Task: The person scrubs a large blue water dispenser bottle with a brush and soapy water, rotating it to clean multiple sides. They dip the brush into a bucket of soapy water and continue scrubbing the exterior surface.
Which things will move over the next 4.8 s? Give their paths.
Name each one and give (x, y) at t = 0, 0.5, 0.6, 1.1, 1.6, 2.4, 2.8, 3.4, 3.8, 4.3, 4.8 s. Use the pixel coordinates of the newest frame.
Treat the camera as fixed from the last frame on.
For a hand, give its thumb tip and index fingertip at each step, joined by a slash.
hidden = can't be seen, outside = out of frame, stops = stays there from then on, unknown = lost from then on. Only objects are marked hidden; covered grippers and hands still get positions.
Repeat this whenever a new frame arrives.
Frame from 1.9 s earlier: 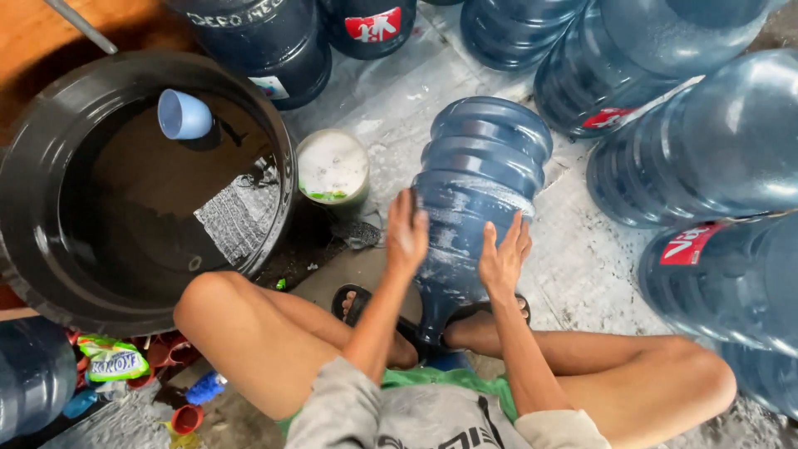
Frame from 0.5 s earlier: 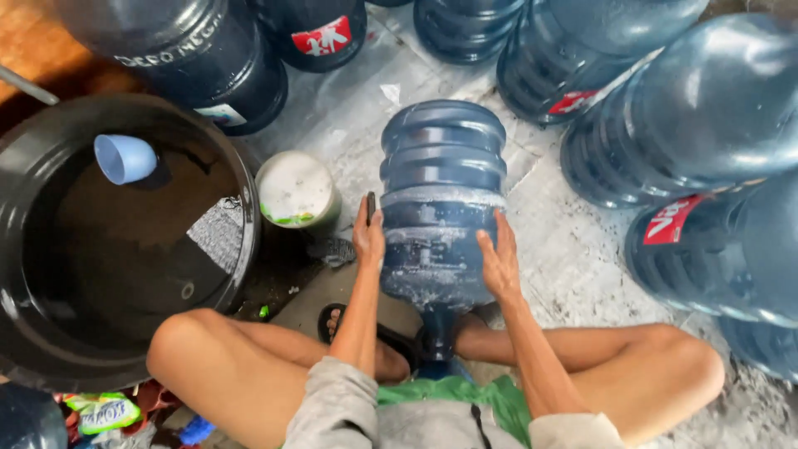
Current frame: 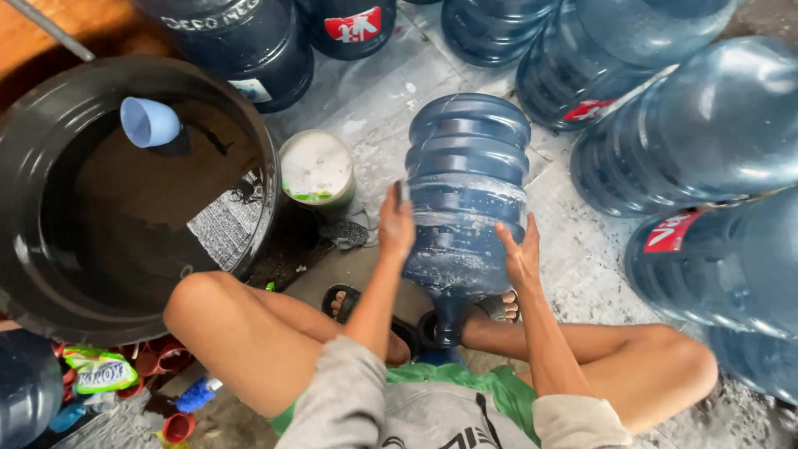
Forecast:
large blue water bottle: (464, 203) (460, 216) (455, 216) (463, 222) (456, 212) (448, 208) (453, 212) (451, 211) (443, 208) (452, 210) (454, 218)
small dark scrubbing pad: (399, 195) (409, 213) (419, 206) (393, 197) (449, 212) (488, 229) (414, 202) (463, 178) (500, 192) (464, 179) (389, 228)
left hand: (409, 200)/(395, 184) (418, 225)/(401, 198) (429, 220)/(410, 189) (389, 201)/(384, 195) (441, 223)/(455, 205) (500, 236)/(485, 197) (436, 202)/(409, 177) (470, 181)/(452, 141) (509, 210)/(503, 161) (480, 188)/(464, 152) (396, 212)/(397, 213)
right hand: (496, 224)/(530, 212) (512, 243)/(500, 243) (510, 237)/(525, 231) (502, 232)/(524, 224) (498, 231)/(514, 214) (508, 238)/(503, 225) (457, 231)/(506, 219) (457, 238)/(509, 222) (452, 228)/(498, 205) (459, 232)/(510, 223) (485, 231)/(516, 217)

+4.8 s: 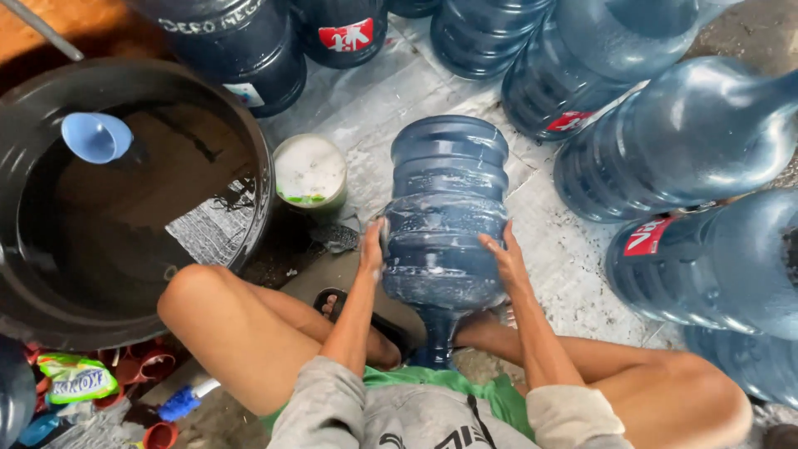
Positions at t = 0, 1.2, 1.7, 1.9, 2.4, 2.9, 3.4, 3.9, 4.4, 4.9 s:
large blue water bottle: (445, 222) (472, 237) (474, 213) (473, 210) (445, 247) (455, 231) (462, 227) (467, 219) (465, 224) (462, 226)
small dark scrubbing pad: (382, 232) (318, 161) (321, 161) (323, 161) (474, 189) (479, 169) (448, 226) (466, 244) (445, 200) hidden
left hand: (389, 216)/(389, 217) (333, 157)/(309, 159) (338, 189)/(320, 196) (336, 157)/(324, 164) (498, 193)/(476, 172) (501, 178)/(478, 148) (472, 232)/(450, 192) (488, 258)/(465, 208) (466, 215)/(429, 179) (443, 207)/(447, 173)
right hand: (476, 235)/(505, 222) (584, 322)/(594, 299) (636, 261)/(609, 254) (634, 240)/(612, 248) (600, 259)/(594, 253) (605, 245)/(593, 251) (606, 261)/(590, 268) (608, 244)/(589, 253) (601, 243)/(584, 252) (597, 257)/(577, 248)

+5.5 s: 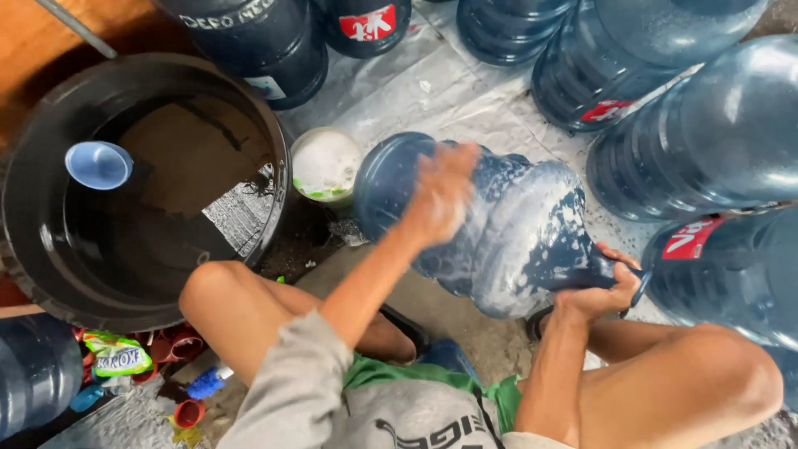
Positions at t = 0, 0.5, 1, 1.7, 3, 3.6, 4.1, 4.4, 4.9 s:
large blue water bottle: (479, 227) (476, 236) (470, 239) (481, 218) (488, 228) (479, 237) (486, 242) (488, 252) (489, 237)
small dark scrubbing pad: hidden hidden hidden hidden (435, 212) (427, 239) (450, 262) (423, 216) (416, 208)
left hand: (461, 176)/(462, 133) (471, 159)/(474, 131) (487, 172)/(500, 156) (453, 223)/(441, 192) (447, 221)/(446, 180) (433, 246)/(437, 204) (458, 269)/(463, 233) (426, 225)/(421, 185) (422, 217)/(422, 191)
right hand: (622, 266)/(620, 265) (614, 273)/(615, 269) (613, 277)/(612, 270) (622, 264)/(619, 269) (642, 269)/(634, 278) (632, 272)/(638, 269) (637, 276)/(638, 276) (640, 285)/(643, 279) (651, 264)/(645, 265)

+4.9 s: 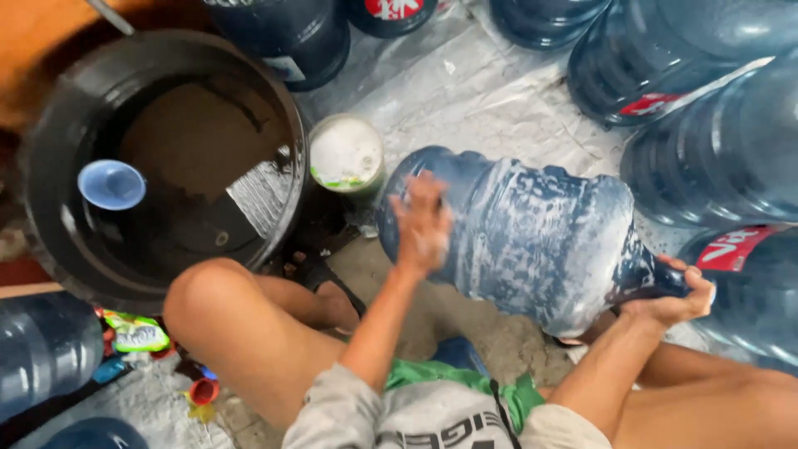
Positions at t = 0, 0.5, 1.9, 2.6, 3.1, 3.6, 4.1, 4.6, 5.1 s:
large blue water bottle: (514, 237) (514, 232) (518, 253) (521, 250) (519, 246) (513, 251) (508, 256) (511, 241) (517, 233)
small dark scrubbing pad: (440, 203) hidden (464, 174) hidden hidden hidden hidden hidden hidden
left hand: (445, 213)/(447, 186) (449, 225)/(451, 197) (472, 183)/(465, 164) (508, 233)/(508, 200) (510, 196)/(503, 190) (506, 185)/(500, 185) (514, 229)/(511, 204) (493, 223)/(496, 206) (455, 216)/(455, 195)
right hand: (692, 279)/(685, 279) (687, 280)/(674, 278) (501, 255)/(512, 233) (515, 264)/(518, 239) (517, 268)/(516, 238) (519, 270)/(514, 236) (523, 260)/(516, 230) (536, 238)/(522, 207) (532, 219)/(519, 195)

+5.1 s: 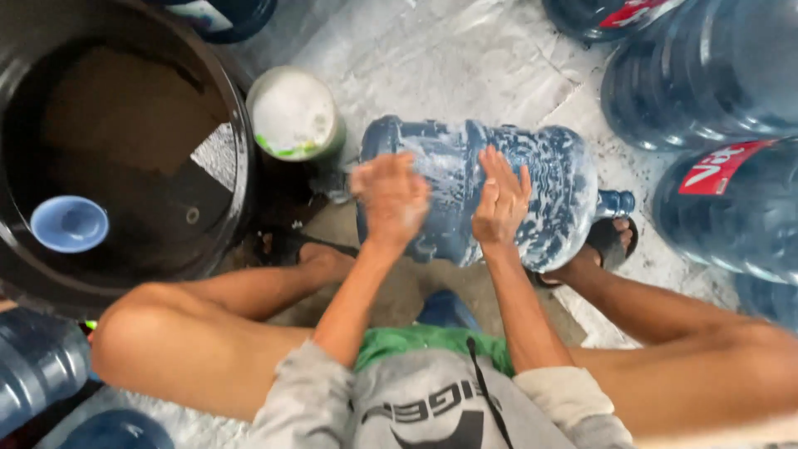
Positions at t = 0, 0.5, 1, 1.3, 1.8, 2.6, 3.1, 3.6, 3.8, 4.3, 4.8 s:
large blue water bottle: (481, 195) (478, 188) (481, 189) (477, 195) (477, 198) (475, 210) (467, 211) (467, 221) (465, 221) stops
small dark scrubbing pad: hidden hidden (404, 191) hidden hidden (415, 170) (419, 180) (404, 181) (423, 155) (447, 149) (453, 149)
left hand: (416, 182)/(412, 160) (472, 201)/(477, 182) (410, 191)/(405, 170) (464, 197)/(458, 163) (455, 173)/(451, 135) (416, 152)/(418, 108) (371, 208)/(344, 195) (370, 213)/(352, 188) (368, 214)/(349, 189) (374, 206)/(353, 183) (367, 201)/(350, 180)
right hand: (496, 178)/(480, 151) (492, 158)/(488, 139) (496, 164)/(491, 143) (495, 172)/(486, 156) (495, 191)/(484, 170) (433, 207)/(455, 159) (404, 219)/(401, 170) (394, 221)/(398, 156) (412, 182)/(415, 155) (427, 162)/(439, 145) (430, 168)/(457, 135)

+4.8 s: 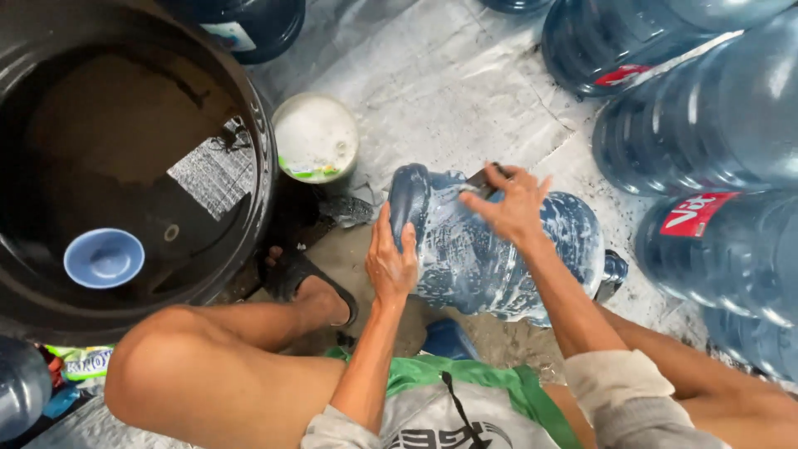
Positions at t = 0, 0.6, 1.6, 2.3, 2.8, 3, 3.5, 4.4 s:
large blue water bottle: (496, 246) (501, 250) (508, 244) (504, 238) (503, 242) (504, 241) (514, 238) (517, 240)
small dark scrubbing pad: (484, 181) (483, 207) (445, 166) (476, 193) (451, 251) (453, 249) (469, 247) (458, 222)
left hand: (404, 225)/(385, 203) (405, 223)/(387, 203) (399, 212)/(393, 190) (397, 196)/(389, 177) (397, 199)/(388, 185) (400, 206)/(384, 195) (414, 226)/(414, 199) (424, 230)/(418, 203)
right hand: (462, 198)/(486, 168) (461, 229)/(482, 186) (433, 194)/(441, 153) (445, 216)/(471, 172) (428, 278)/(439, 229) (428, 278)/(450, 226) (436, 274)/(470, 229) (434, 250)/(454, 199)

